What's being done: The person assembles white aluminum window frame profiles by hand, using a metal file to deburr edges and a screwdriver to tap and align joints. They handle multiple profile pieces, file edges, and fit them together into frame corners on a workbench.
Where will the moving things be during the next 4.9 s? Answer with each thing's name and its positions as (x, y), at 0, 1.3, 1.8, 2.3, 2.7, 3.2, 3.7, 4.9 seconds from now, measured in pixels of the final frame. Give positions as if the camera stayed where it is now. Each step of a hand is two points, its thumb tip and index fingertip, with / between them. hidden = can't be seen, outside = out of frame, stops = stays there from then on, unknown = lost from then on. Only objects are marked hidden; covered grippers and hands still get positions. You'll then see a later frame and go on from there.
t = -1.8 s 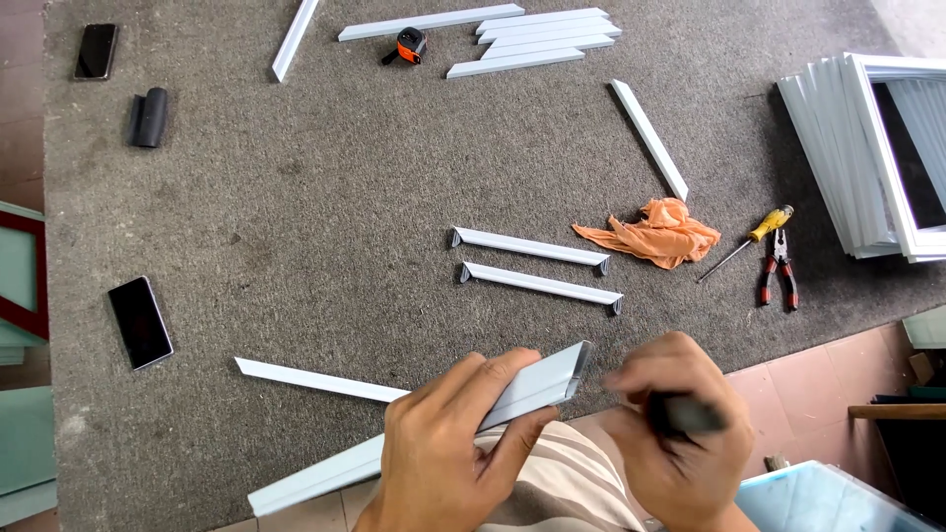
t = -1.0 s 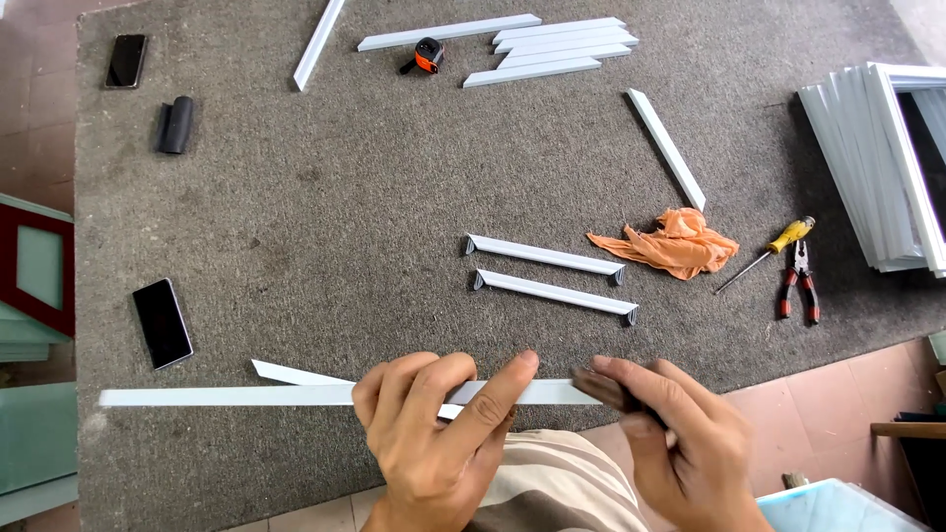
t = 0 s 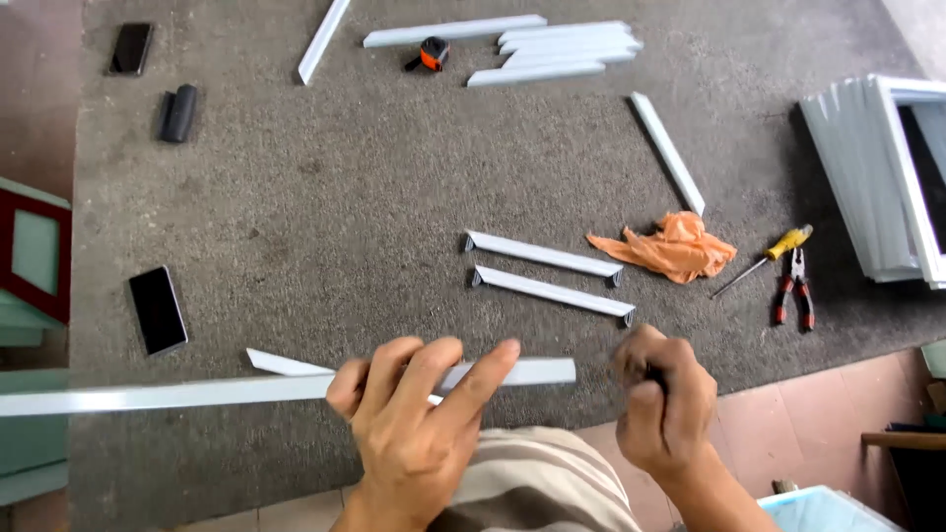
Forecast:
long white aluminum profile: (273, 389) (267, 377) (277, 381) (298, 375) (286, 386) (384, 334) (398, 343) (437, 447)
metal file: (647, 372) (617, 332) (586, 358) (588, 383) (583, 351) (632, 414) (668, 329) (668, 329)
short white profile with black corner connectors: (554, 293) (554, 293) (554, 293) (554, 293) (554, 293) (554, 293) (576, 257) (586, 268)
left hand: (469, 369)/(516, 348) (461, 361)/(505, 343) (475, 364)/(516, 354) (468, 359)/(521, 347) (465, 364)/(510, 358) (476, 384)/(492, 362) (499, 360)/(504, 337) (524, 420)/(515, 404)
right hand: (622, 378)/(607, 361) (625, 369)/(597, 386) (592, 372)/(588, 376) (604, 364)/(591, 390) (589, 349)/(580, 374) (624, 370)/(611, 374) (596, 311)/(603, 288) (572, 324)/(573, 271)

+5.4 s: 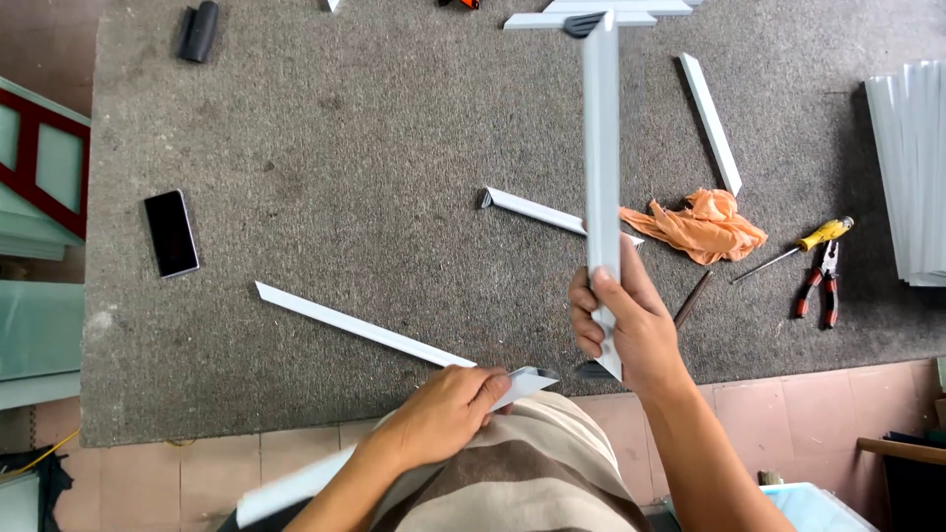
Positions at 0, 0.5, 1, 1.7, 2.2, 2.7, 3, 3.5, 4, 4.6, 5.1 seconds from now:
long white aluminum profile: (399, 448) (431, 420) (255, 275) (336, 281) (286, 234) (282, 243) (287, 245) (365, 269) (365, 344) (360, 414) (390, 417)
short white profile with black corner connectors: (602, 199) (558, 214) (613, 195) (556, 222) (582, 199) (583, 217) (578, 222) (442, 285) (511, 251) (538, 216) (549, 231)
left hand: (512, 380)/(505, 404) (521, 409)/(505, 415) (227, 242)/(184, 204) (335, 266)/(365, 276) (312, 221)/(337, 229) (294, 231)/(327, 239) (291, 237)/(322, 242) (415, 313)/(388, 271) (490, 406)/(489, 378) (511, 401)/(521, 377) (519, 411)/(526, 390)
right hand: (591, 274)/(586, 237) (572, 270)/(540, 244) (607, 262)/(580, 245) (558, 270)/(546, 245) (562, 252)/(553, 219) (557, 255)/(557, 220) (557, 268)/(556, 233) (510, 264)/(502, 246) (504, 282)/(492, 270) (518, 271)/(499, 260) (515, 285)/(512, 296)

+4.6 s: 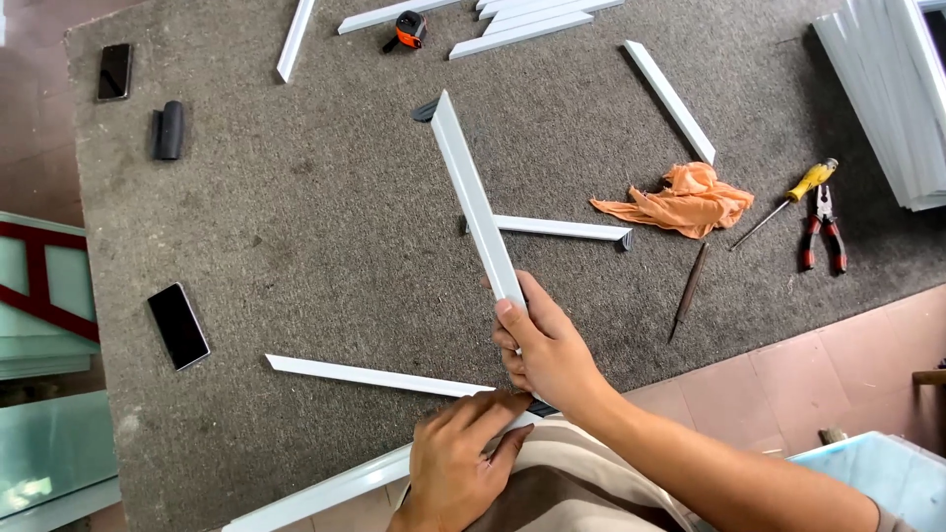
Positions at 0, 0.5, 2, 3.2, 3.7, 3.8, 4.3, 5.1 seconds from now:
long white aluminum profile: (377, 473) (408, 469) (424, 515) hidden hidden hidden (448, 365) (250, 445)
short white profile with black corner connectors: (492, 251) (502, 267) (470, 282) hidden hidden hidden (625, 311) (414, 403)
yellow-handled screwdriver: (788, 201) (788, 201) (788, 201) (813, 180) (810, 199) (792, 219) (678, 343) (471, 518)
left hand: (524, 426)/(529, 400) (535, 434)/(537, 412) (574, 444)/(548, 425) unknown
right hand: (501, 297)/(481, 290) (502, 310)/(502, 322) (492, 321)/(487, 339) (732, 221)/(747, 229) (767, 234)/(773, 237) unknown

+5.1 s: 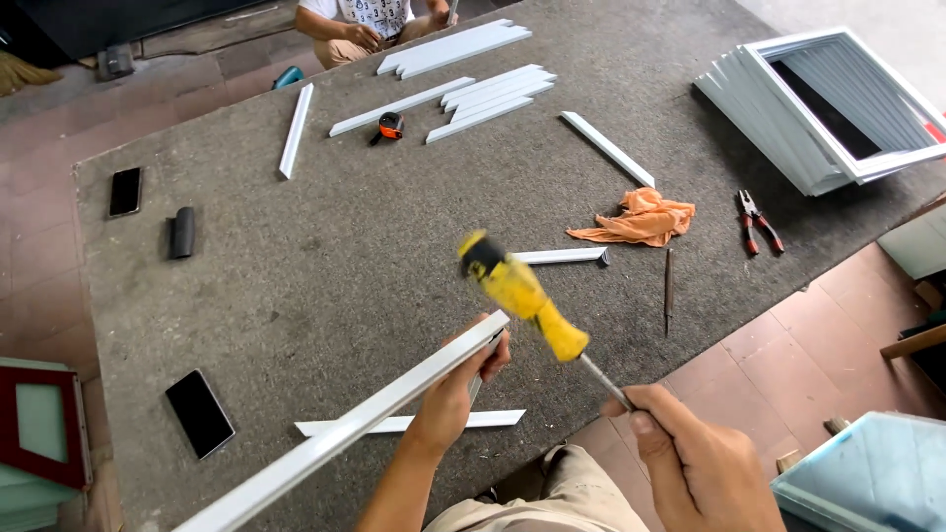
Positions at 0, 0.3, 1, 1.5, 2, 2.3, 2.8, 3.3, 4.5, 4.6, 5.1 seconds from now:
long white aluminum profile: (347, 429) (351, 451) (321, 490) (339, 489) (366, 483) (374, 470) (381, 461) (383, 455) (389, 445) stops
short white profile with black corner connectors: (480, 369) (468, 386) (434, 425) (440, 424) (449, 421) (453, 412) (457, 397) (462, 392) (471, 392) (471, 392) (468, 382)
yellow-handled screwdriver: (576, 352) (596, 351) (531, 378) (520, 400) (538, 411) (541, 402) (550, 390) (652, 346) (596, 342) (576, 351) (643, 333)
left hand: (487, 341)/(511, 351) (477, 363)/(497, 370) (432, 389)/(452, 399) (442, 391)/(459, 401) (455, 387)/(468, 403) (457, 388)/(471, 400) (474, 401)/(474, 397) (477, 400)/(477, 384) (480, 396)/(487, 384) stops
right hand: (635, 423)/(609, 413) (640, 431)/(608, 415) (595, 444)/(571, 439) (591, 476)/(577, 458) (657, 480)/(614, 466) (622, 474)/(613, 468) (656, 462)/(630, 453) (672, 439)/(650, 448) (666, 409)/(655, 440) (666, 412)/(656, 443) (701, 416)/(674, 438)

